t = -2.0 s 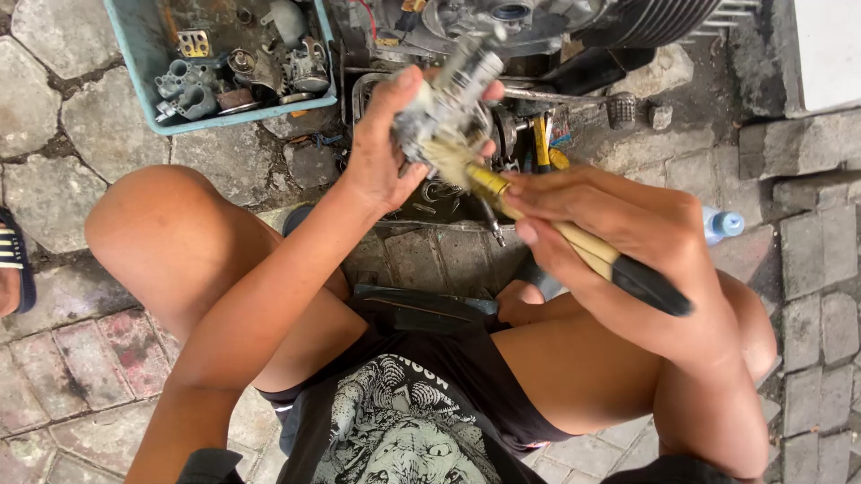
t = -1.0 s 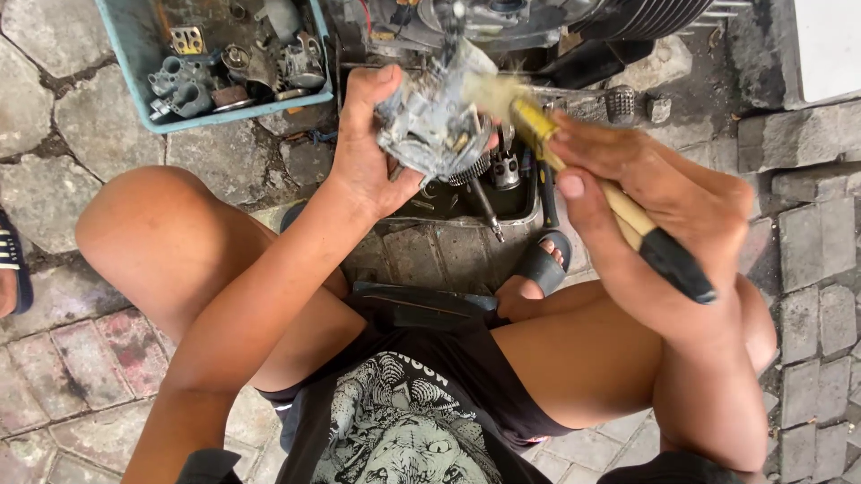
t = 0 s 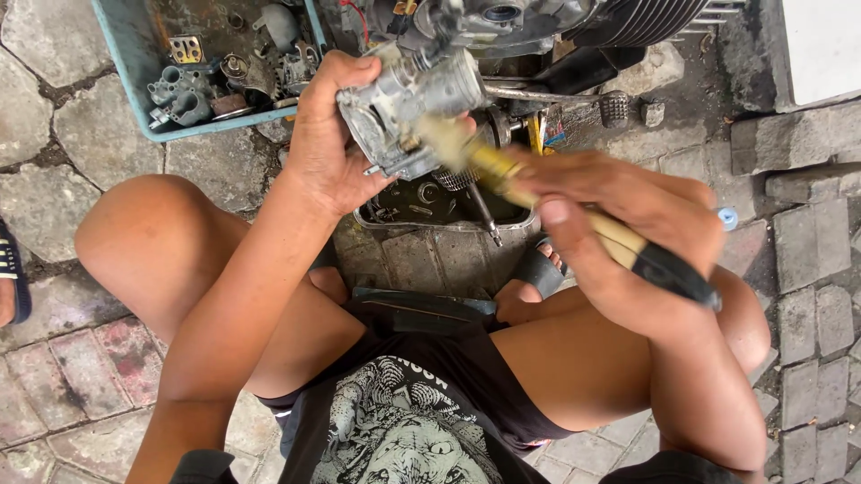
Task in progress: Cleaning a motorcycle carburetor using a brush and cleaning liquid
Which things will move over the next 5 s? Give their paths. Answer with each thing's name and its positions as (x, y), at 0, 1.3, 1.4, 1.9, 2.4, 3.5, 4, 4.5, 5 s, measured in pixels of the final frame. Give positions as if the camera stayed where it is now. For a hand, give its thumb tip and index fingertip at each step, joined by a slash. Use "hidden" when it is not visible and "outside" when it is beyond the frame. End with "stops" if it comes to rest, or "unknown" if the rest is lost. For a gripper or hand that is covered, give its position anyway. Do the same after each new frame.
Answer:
silver carburetor body: (408, 110) (411, 97) (401, 93) (409, 95) (445, 120) (422, 90) (420, 112) (414, 99) (430, 113)
wooden paintbrush with black tip: (565, 211) (531, 245) (541, 216) (507, 237) (505, 236) (549, 213) (581, 236) (561, 195) (539, 219)
left hand: (372, 66)/(412, 70) (386, 93)/(402, 79) (373, 80)/(373, 83) (379, 77)/(393, 70) (429, 104)/(441, 92) (373, 46)/(448, 54) (393, 46)/(477, 71) (365, 70)/(408, 34) (396, 76)/(441, 89)
right hand: (543, 208)/(534, 195) (498, 254)/(494, 245) (516, 217)/(512, 212) (481, 245)/(481, 242) (477, 233)/(476, 223) (522, 209)/(521, 202) (551, 225)/(544, 219) (538, 168)/(530, 176) (506, 210)/(498, 201)

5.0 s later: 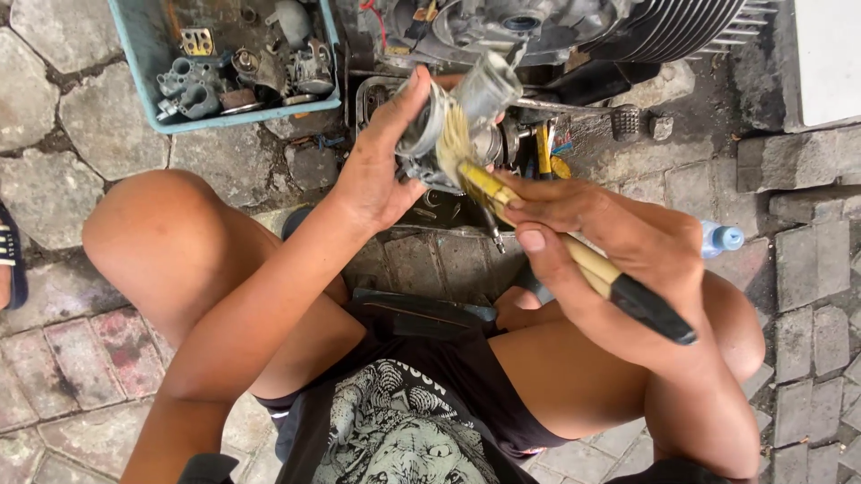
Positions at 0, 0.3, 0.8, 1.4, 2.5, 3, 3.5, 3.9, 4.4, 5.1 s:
silver carburetor body: (448, 124) (451, 131) (453, 125) (466, 136) (457, 129) (443, 142) (447, 129) (460, 128) (427, 89) (447, 100)
wooden paintbrush with black tip: (558, 239) (563, 239) (544, 255) (559, 281) (632, 246) (635, 242) (618, 208) (590, 255) (540, 259) (546, 251)
left hand: (417, 87)/(459, 99) (423, 98)/(457, 121) (410, 87)/(466, 93) (436, 105)/(489, 104) (406, 67)/(506, 79) (395, 72)/(498, 89) (406, 80)/(460, 61) (423, 88)/(460, 102) (353, 68)/(403, 26) (395, 80)/(414, 55)
right hand: (525, 229)/(516, 219) (528, 240)/(536, 243) (515, 258)/(517, 255) (523, 293)/(521, 288) (601, 243)/(597, 246) (597, 229)/(589, 230) (595, 204)/(598, 194) (558, 249)/(551, 242) (518, 279)/(509, 242) (529, 244)/(514, 228)

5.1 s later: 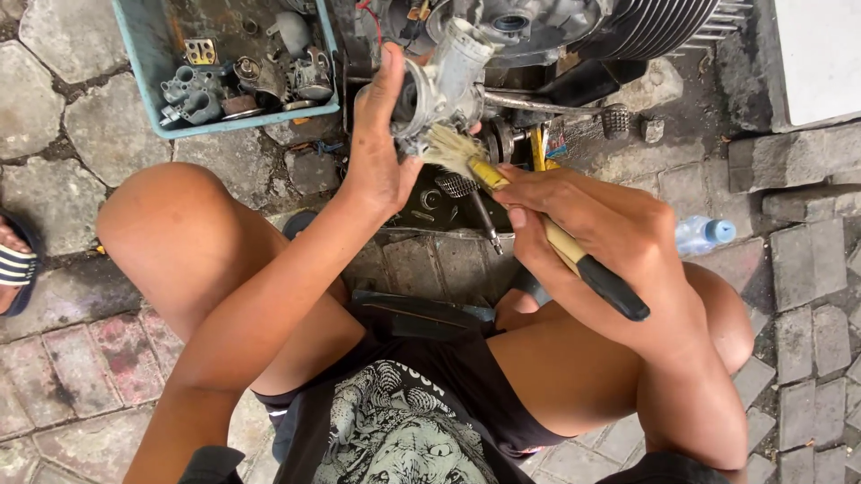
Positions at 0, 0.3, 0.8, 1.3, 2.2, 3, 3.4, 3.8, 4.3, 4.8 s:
silver carburetor body: (441, 91) (444, 91) (444, 92) (438, 89) (438, 113) (439, 103) (437, 99) (426, 89) (420, 90) (419, 92)
wooden paintbrush with black tip: (535, 222) (537, 243) (510, 225) (488, 218) (552, 213) (507, 217) (512, 226) (489, 220) (472, 245) (490, 218)
left hand: (390, 67)/(410, 53) (393, 79)/(403, 49) (390, 63)/(445, 67) (386, 57)/(448, 67) (386, 59)/(458, 72) (382, 62)/(452, 54) (374, 63)/(441, 46) (356, 49)/(432, 44) (353, 50)/(426, 36) (353, 49)/(433, 47)
right hand: (519, 215)/(505, 201) (516, 233)/(499, 218) (503, 212)/(485, 205) (477, 214)/(460, 196) (526, 207)/(516, 199) (492, 207)/(474, 186) (488, 208)/(486, 197) (467, 213)/(467, 214) (447, 241)/(455, 237) (482, 214)/(467, 205)

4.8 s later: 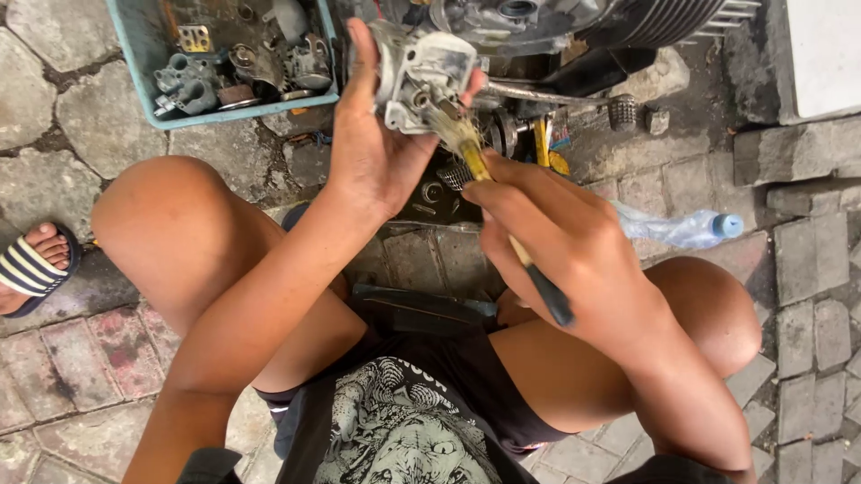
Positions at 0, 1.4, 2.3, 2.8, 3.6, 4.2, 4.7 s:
silver carburetor body: (424, 81) (433, 92) (422, 78) (417, 73) (416, 82) (445, 126) (456, 147)
wooden paintbrush with black tip: (500, 215) (554, 231) (603, 214) (578, 203) (621, 229) (642, 215) (659, 222)
left hand: (355, 35)/(438, 33) (374, 40)/(448, 44) (366, 13)/(460, 19) (364, 23)/(455, 21) (344, 11)/(491, 5) (452, 190)/(450, 7) (481, 213)/outside
right hand: (491, 211)/(476, 201) (525, 230)/(519, 218) (573, 217)/(562, 190) (561, 190)/(551, 174) (601, 213)/(607, 203) (610, 186)/(624, 173) (619, 192)/(598, 192)

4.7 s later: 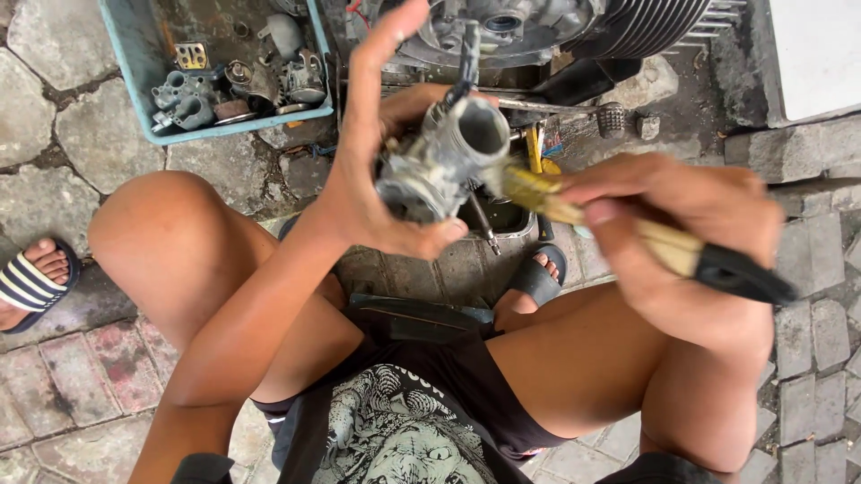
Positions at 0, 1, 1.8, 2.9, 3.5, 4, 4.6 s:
silver carburetor body: (437, 161) (415, 128) (448, 157) (443, 148) (439, 149) (429, 132) (442, 149)
wooden paintbrush with black tip: (632, 231) (638, 205) (603, 201) (593, 274) (636, 215) (616, 242) (684, 243)
left hand: (463, 225)/(409, 21) (420, 151)/(395, 64) (436, 147)/(451, 78) (438, 153)/(426, 104) (419, 139)/(433, 108) (407, 142)/(407, 87) (495, 203)/(406, 145)
right hand: (594, 202)/(574, 202) (616, 168)/(633, 122) (593, 191)/(629, 160) (562, 266)/(549, 256) (614, 183)/(609, 167) (588, 209)/(577, 190) (698, 219)/(677, 199)

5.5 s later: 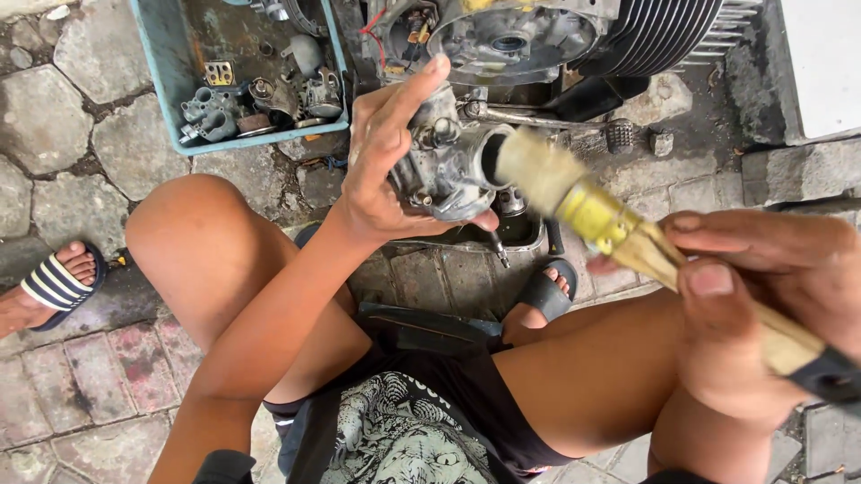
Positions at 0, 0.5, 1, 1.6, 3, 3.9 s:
silver carburetor body: (447, 161) (469, 200) (464, 215) (468, 227) (477, 223) (407, 115)
wooden paintbrush with black tip: (679, 269) (690, 273) (683, 270) (621, 302) (690, 274) (605, 237)
left hand: (497, 235)/(408, 135) (503, 260)/(442, 204) (496, 273)/(438, 226) (450, 257)/(473, 185) (485, 286)/(459, 198) (351, 82)/(447, 73)
right hand: (708, 256)/(699, 234) (725, 255)/(705, 220) (720, 249)/(708, 216) (574, 289)/(558, 277) (645, 236)/(632, 215) (586, 241)/(585, 208)

